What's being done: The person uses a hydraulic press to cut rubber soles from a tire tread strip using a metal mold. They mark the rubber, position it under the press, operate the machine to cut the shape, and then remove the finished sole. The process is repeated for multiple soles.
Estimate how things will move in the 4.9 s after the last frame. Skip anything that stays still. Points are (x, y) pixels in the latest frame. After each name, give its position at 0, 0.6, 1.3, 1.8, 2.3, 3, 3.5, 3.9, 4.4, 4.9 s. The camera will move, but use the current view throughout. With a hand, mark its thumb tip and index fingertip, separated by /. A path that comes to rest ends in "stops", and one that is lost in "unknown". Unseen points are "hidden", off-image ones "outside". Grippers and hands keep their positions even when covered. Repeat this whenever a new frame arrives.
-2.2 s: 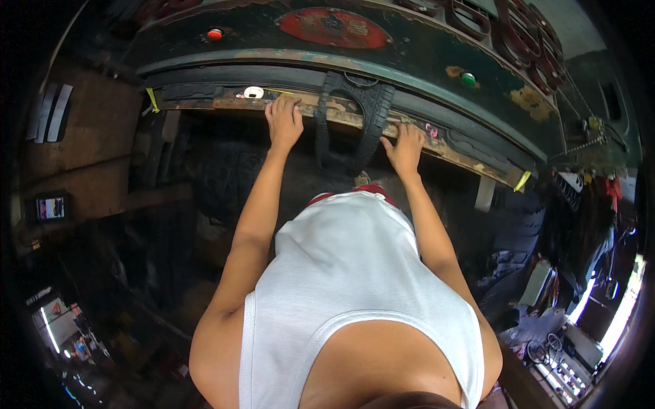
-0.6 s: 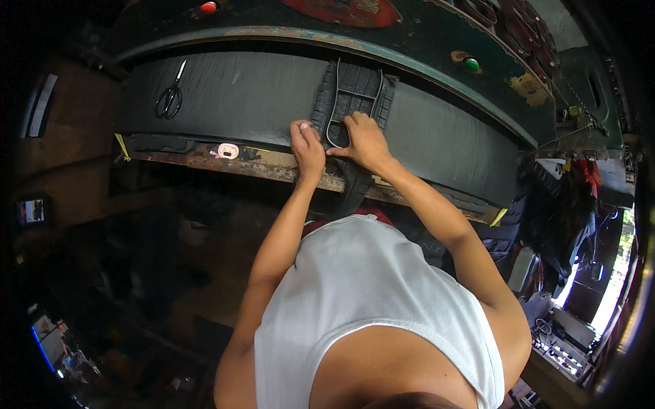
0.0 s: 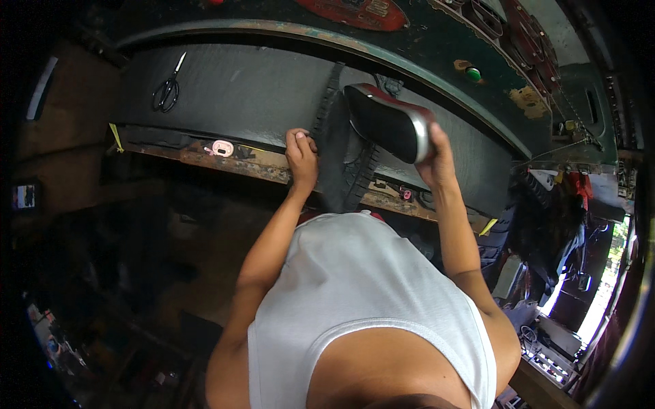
metal sole-shaped cutting mold: (391, 121) (393, 146) (436, 175) (487, 202) (463, 181) (483, 185) stops
black tire-rubber sole: (333, 148) (321, 158) (394, 182) (409, 176) (410, 186) (404, 167) (420, 127) (410, 149) (405, 161) (433, 164)
black tire-rubber sole: (384, 126) (376, 134) (414, 183) (440, 172) (450, 170) (426, 173) (423, 156) (410, 151) (419, 169) (433, 167)
left hand: (297, 133)/(304, 133) (319, 149)/(313, 136) (394, 206)/(384, 167) (378, 197)/(388, 178) (383, 202)/(402, 185) (382, 198)/(379, 175) (415, 146)/(411, 131) (415, 131)/(418, 132) (419, 145)/(406, 134) (439, 172)/(433, 143)
right hand: (431, 119)/(411, 112) (386, 167)/(389, 155) (392, 210)/(410, 212) (463, 217)/(468, 233) (443, 190)/(443, 191) (458, 155)/(446, 138) (476, 152)/(450, 129) (443, 150)/(450, 112) (443, 164)/(445, 131) (459, 164)/(460, 139)

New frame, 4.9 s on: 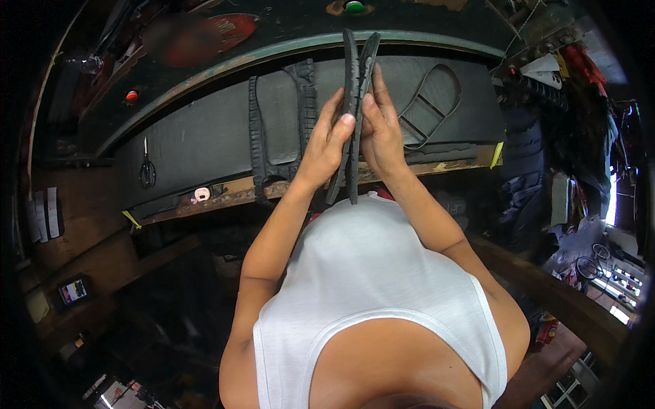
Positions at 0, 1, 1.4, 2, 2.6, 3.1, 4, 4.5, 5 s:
black tire-rubber sole: (346, 112) (353, 108) (355, 106) (354, 105) (350, 136) (375, 136) (404, 158) (377, 158) (376, 154)
black tire-rubber sole: (359, 115) (368, 109) (376, 105) (388, 120) hidden hidden hidden hidden hidden
thin yellow marking pen: hidden hidden hidden hidden hidden hidden (218, 193) (310, 222) (336, 193)
left hand: (346, 116)/(343, 92) (352, 158)/(344, 97) (351, 162)/(348, 102) (314, 111)/(318, 96) (286, 163)/(294, 159) (231, 190)/(225, 186) (219, 196)/(218, 194) (335, 200)/(336, 182) (361, 183)/(354, 182)
right hand: (365, 96)/(371, 70) (365, 142)/(366, 84) (383, 143)/(379, 81) (412, 102)/(358, 91) (405, 108)/(337, 102) (423, 109)/(364, 97) (444, 138)/(384, 116) (421, 134)/(354, 120) (413, 134)/(346, 125)

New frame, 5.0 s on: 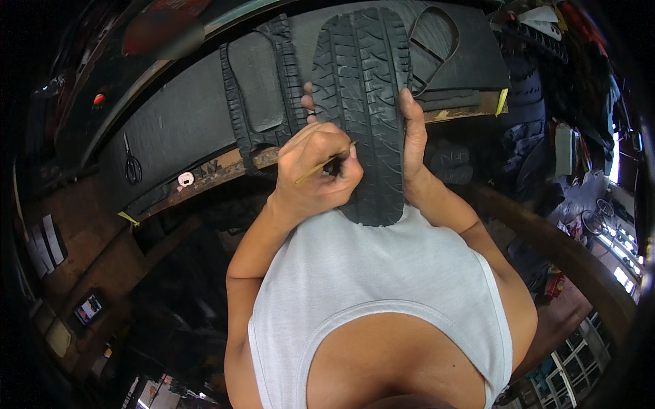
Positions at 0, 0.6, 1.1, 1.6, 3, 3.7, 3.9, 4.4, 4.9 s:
black tire-rubber sole: (365, 115) (371, 116) (374, 116) (375, 114) (251, 102) stops
black tire-rubber sole: hidden hidden hidden hidden (339, 108) (348, 102) (345, 106) (342, 104) (314, 80)
thin yellow marking pen: (322, 165) (329, 163) (331, 173) (313, 161) (304, 158) (300, 158) (311, 157) (313, 150) (261, 150)
left hand: (352, 148)/(342, 150) (357, 152)/(352, 152) (358, 155)/(354, 158) (348, 144)/(341, 147) (329, 129)/(319, 136) (330, 136)/(322, 145) (339, 130)/(330, 141) (337, 127)/(332, 133) (269, 118)/(276, 99)
right hand: (408, 86)/(325, 82) (414, 87)/(331, 81) (419, 83)/(335, 78) (416, 80)/(339, 74) (383, 61)/(300, 79) (400, 58)/(313, 62) (401, 55)/(311, 62) (395, 52)/(310, 67) (361, 41)/(305, 50)

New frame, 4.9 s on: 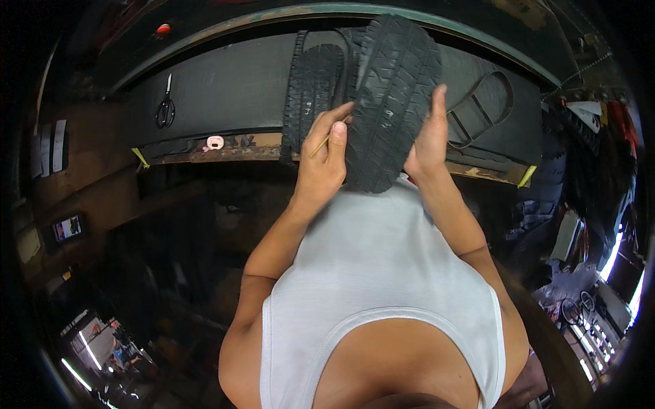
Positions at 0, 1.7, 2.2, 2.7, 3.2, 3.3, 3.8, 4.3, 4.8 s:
black tire-rubber sole: (313, 97) (445, 120) (441, 129) (422, 120) (360, 89) (329, 157) hidden hidden hidden
black tire-rubber sole: (392, 102) (439, 112) (432, 123) (410, 111) (347, 81) (325, 150) hidden hidden hidden
thin yellow marking pen: (321, 144) (237, 139) hidden hidden hidden hidden hidden hidden hidden
stack of black rubber soles: hidden hidden hidden hidden (266, 28) (327, 81) (290, 102) (252, 95) (202, 84)
left hand: (342, 119)/(351, 104) (248, 141)/(241, 136) (235, 105)/(216, 99) unknown
right hand: (443, 85)/(392, 71) (457, 110)/(438, 101) (454, 127)/(437, 116) (428, 114)/(410, 105) (398, 89)/(346, 75) (376, 95)/(325, 85) (321, 97)/(288, 98) (384, 77)/(385, 67) (421, 130)/(457, 111)

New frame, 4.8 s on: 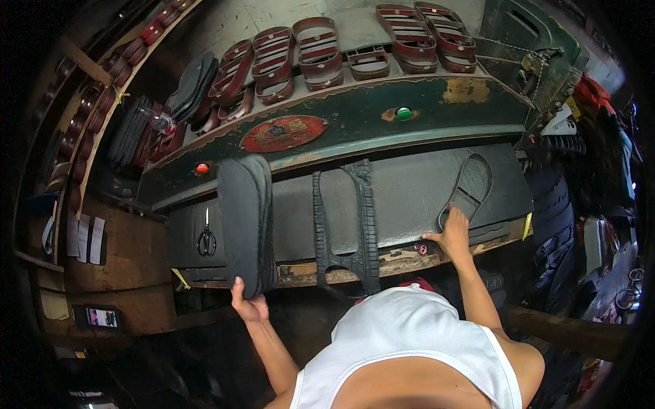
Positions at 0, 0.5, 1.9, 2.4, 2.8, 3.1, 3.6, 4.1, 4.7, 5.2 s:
metal sole-shaped cutting mold: (466, 192) (461, 179) (366, 36) (360, 35) hidden hidden hidden hidden hidden hidden
tire tread strip with cutouts: (346, 227) (346, 227) (346, 227) (313, 262) (307, 258) (323, 244) (325, 241) (322, 239) (327, 214) (345, 213)
stack of black rubber soles: (247, 225) (233, 48) (285, 31) (285, 31) (285, 31) (285, 31) (285, 31) (285, 31) (285, 31) hidden
left hand: (235, 276)/(237, 259) (214, 56)/(220, 54) (280, 272)/(283, 268) (316, 248)/(314, 245) (317, 250)/(314, 247) (317, 251)/(314, 248) (317, 252)/(314, 248) (318, 253)/(315, 250) (356, 257)/(352, 241) (358, 263)/(363, 255)
right hand: (428, 233)/(451, 205) (458, 226)/(466, 197) (377, 58)/(368, 31) (373, 49)/(369, 29) (393, 215)/(391, 199) (383, 229)/(387, 213) (387, 231)/(389, 215) (385, 234)/(387, 218) (329, 249)/(350, 233) (349, 250)/(364, 235)

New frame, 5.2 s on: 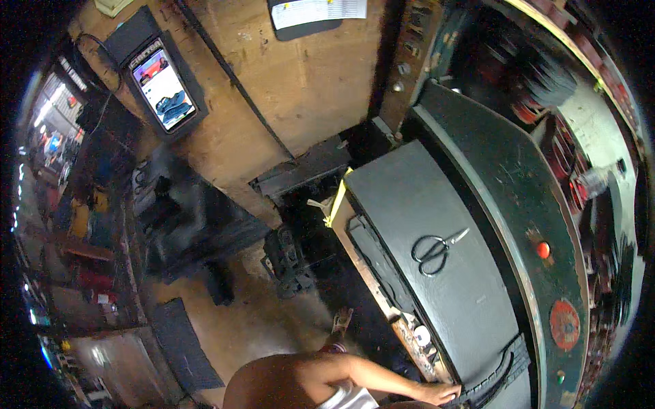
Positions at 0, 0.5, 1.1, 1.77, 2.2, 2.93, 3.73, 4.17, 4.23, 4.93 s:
tire tread strip with cutouts: (496, 376) outside outside outside hidden hidden hidden hidden hidden hidden
left hand: (454, 399)/(460, 395) outside outside outside unknown
right hand: (460, 385)/(472, 385) outside outside outside unknown

